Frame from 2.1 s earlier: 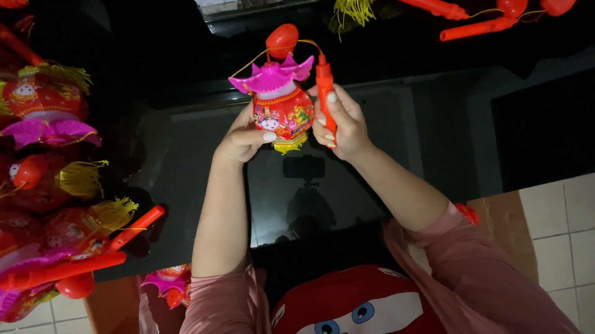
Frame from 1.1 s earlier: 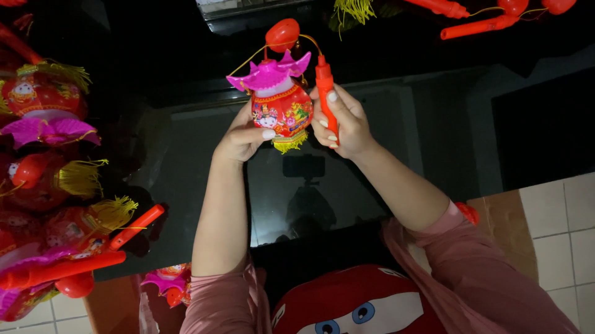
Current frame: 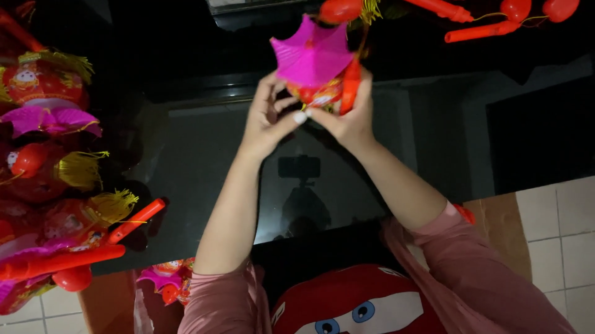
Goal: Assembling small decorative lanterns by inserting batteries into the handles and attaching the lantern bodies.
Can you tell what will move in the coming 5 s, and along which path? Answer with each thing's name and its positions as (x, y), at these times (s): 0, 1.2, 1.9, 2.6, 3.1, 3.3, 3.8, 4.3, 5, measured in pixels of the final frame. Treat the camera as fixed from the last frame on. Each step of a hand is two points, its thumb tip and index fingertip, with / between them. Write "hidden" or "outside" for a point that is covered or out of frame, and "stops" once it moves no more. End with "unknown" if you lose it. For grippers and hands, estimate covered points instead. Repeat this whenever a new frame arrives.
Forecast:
red lantern with pink roof: (316, 82) (301, 93) (317, 87) (325, 79) (280, 84) (286, 90) (276, 84) (280, 88) (272, 84)
red lantern handle tube: (351, 85) (337, 105) (357, 89) (350, 100) (365, 100) (362, 91) (372, 97) (379, 100) (390, 103)
left hand: (302, 115)/(285, 73) (264, 88)/(267, 88) (255, 81)/(255, 70) (301, 111)/(280, 66) (297, 114)/(258, 59) (299, 116)/(269, 62) (293, 115)/(253, 59) (295, 116)/(257, 61) (287, 114)/(253, 63)
right hand: (310, 111)/(346, 63) (321, 111)/(313, 86) (312, 122)/(320, 75) (301, 112)/(341, 62) (330, 104)/(337, 84) (327, 88)/(330, 82) (363, 91)/(351, 88) (372, 93)/(362, 110) (396, 103)/(375, 113)

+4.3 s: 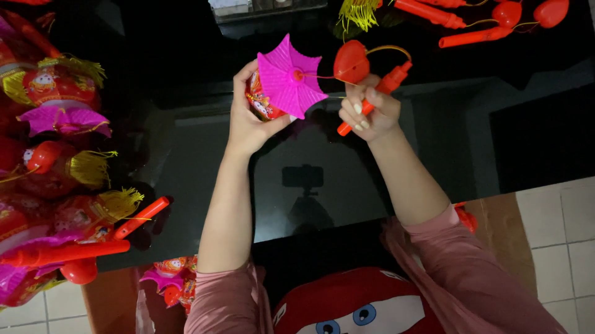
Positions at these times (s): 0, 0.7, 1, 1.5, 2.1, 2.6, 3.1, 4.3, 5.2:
red lantern with pink roof: (281, 88) (272, 85) (265, 84) (301, 95) (300, 104) (277, 130) (286, 181) (248, 164) (248, 164)
red lantern handle tube: (375, 98) (384, 100) (362, 90) (341, 105) (338, 112) (352, 124) (360, 148) (326, 157) (332, 156)
left hand: (295, 115)/(259, 63) (287, 113)/(256, 65) (259, 98)/(245, 67) (316, 129)/(310, 89) (288, 122)/(275, 74) (262, 124)/(259, 104) (267, 168)/(256, 132) (307, 151)/(313, 137) (304, 149)/(311, 134)
right hand: (367, 92)/(359, 108) (390, 101)/(370, 111) (337, 98)/(338, 75) (318, 114)/(316, 70) (312, 108)/(311, 85) (362, 111)/(333, 104) (366, 143)/(347, 148) (349, 165)/(338, 172) (362, 166)/(354, 167)

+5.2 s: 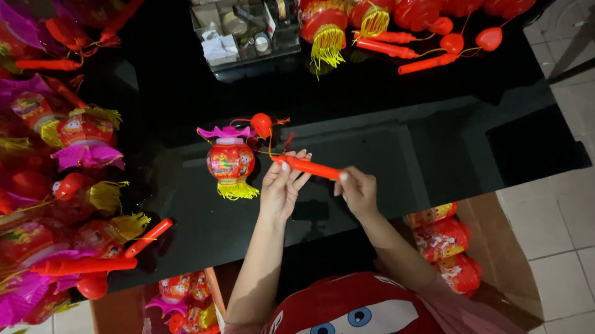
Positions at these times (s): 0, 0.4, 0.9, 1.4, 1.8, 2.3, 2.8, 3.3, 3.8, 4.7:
red lantern handle tube: (312, 168) (315, 170) (314, 172) (309, 180) (296, 199) (316, 120) (307, 174) (331, 142) (348, 142) (317, 176)
blue and white battery: hidden hidden hidden (279, 166) (285, 171) (281, 185) (289, 176) (321, 144) stops
blue and white battery: hidden hidden hidden hidden hidden (295, 174) (298, 168) (329, 135) stops
left hand: (287, 163)/(293, 150) (288, 163)/(296, 151) (285, 162)/(293, 151) (269, 156)/(284, 151) (275, 154)/(290, 155) (284, 157)/(302, 157) (284, 156)/(300, 149) (284, 159)/(294, 151) (293, 164)/(300, 154) (290, 164)/(294, 153)
right hand: (340, 174)/(334, 176) (337, 176)/(335, 173) (336, 183)/(330, 170) (324, 195)/(317, 192) (290, 203)/(288, 202) (332, 96)/(325, 97) (293, 183)/(300, 163) (326, 151)/(334, 135) (336, 135)/(339, 123) (325, 186)/(326, 177)

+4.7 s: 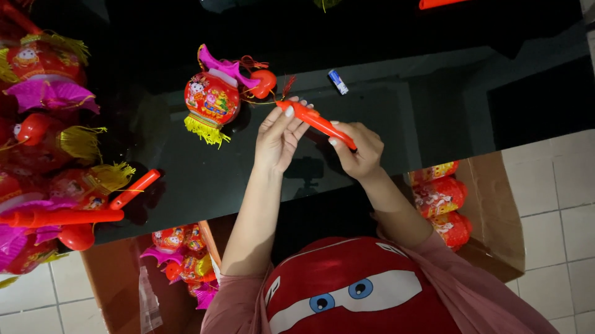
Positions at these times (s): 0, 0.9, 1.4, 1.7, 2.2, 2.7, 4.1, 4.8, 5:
red lantern with pink roof: (213, 96) (213, 96) (213, 96) (213, 96) (213, 96) (213, 96) (213, 96) (195, 162) (187, 210)
red lantern handle tube: (323, 125) (325, 122) (323, 120) (320, 120) (319, 125) (321, 122) (314, 121) (293, 87) (259, 144)
left hand: (292, 110)/(296, 98) (295, 111)/(296, 94) (293, 109)/(294, 93) (293, 111)/(294, 96) (296, 111)/(296, 96) (303, 112)/(301, 96) (301, 118)/(299, 99) (228, 163)/(198, 130) (202, 218)/(180, 184)
right hand: (330, 137)/(332, 126) (332, 134)/(343, 122) (329, 130)/(340, 118) (337, 127)/(337, 129) (316, 138)/(331, 126) (315, 137)/(328, 119) (325, 137)/(315, 132) (310, 118)/(285, 103) (260, 170)/(249, 148)

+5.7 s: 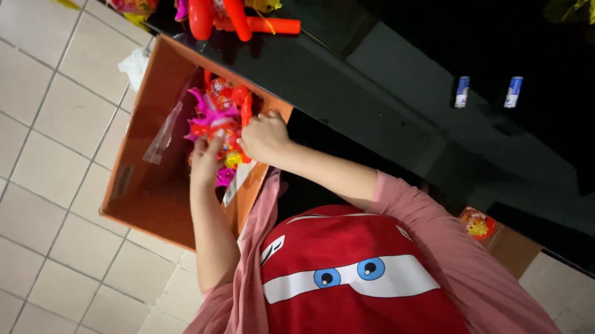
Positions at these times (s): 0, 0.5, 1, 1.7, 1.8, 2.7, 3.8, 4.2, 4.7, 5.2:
red lantern with pink roof: (219, 132) (229, 109) hidden hidden hidden hidden hidden hidden hidden hidden
red lantern handle tube: (246, 116) (258, 128) stops
red lantern with pink roof and handle: hidden hidden hidden outside outside outside outside (485, 20) (479, 32) (483, 52)
left hand: (223, 132)/(213, 134) (253, 109)/(226, 97) outside outside outside (565, 99)/outside outside (450, 24)/(486, 4) (444, 52)/outside (424, 70)/(466, 25)
right hand: (239, 141)/(251, 137) (266, 119)/(265, 115) (426, 60)/(424, 54) (427, 61)/(446, 45) (422, 64)/(457, 49) outside (488, 112)/(515, 92) (462, 69)/(489, 45) (550, 77)/(552, 55) (500, 79)/(537, 56)

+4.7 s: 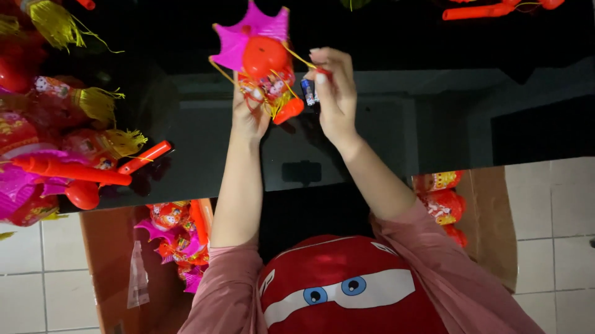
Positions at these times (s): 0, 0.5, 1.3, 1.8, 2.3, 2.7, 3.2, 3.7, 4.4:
red lantern with pink roof and handle: (264, 72) (284, 77) (285, 93) (306, 80) (331, 52) (323, 56) (329, 57) (329, 69) (317, 104)
left hand: (261, 94)/(247, 53) (260, 112)/(265, 66) (263, 96)/(293, 76) (306, 129)/(308, 93) (292, 118)/(300, 113) (301, 103)/(302, 112) (284, 115)/(287, 102) (292, 121)/(278, 89) (260, 102)/(249, 68)
right hand: (322, 75)/(312, 59) (306, 88)/(314, 61) (325, 82)/(306, 66) (316, 95)/(314, 63) (357, 54)/(351, 41) (347, 65)/(339, 32) (355, 68)/(350, 37) (355, 79)/(346, 58) (340, 126)/(327, 84)

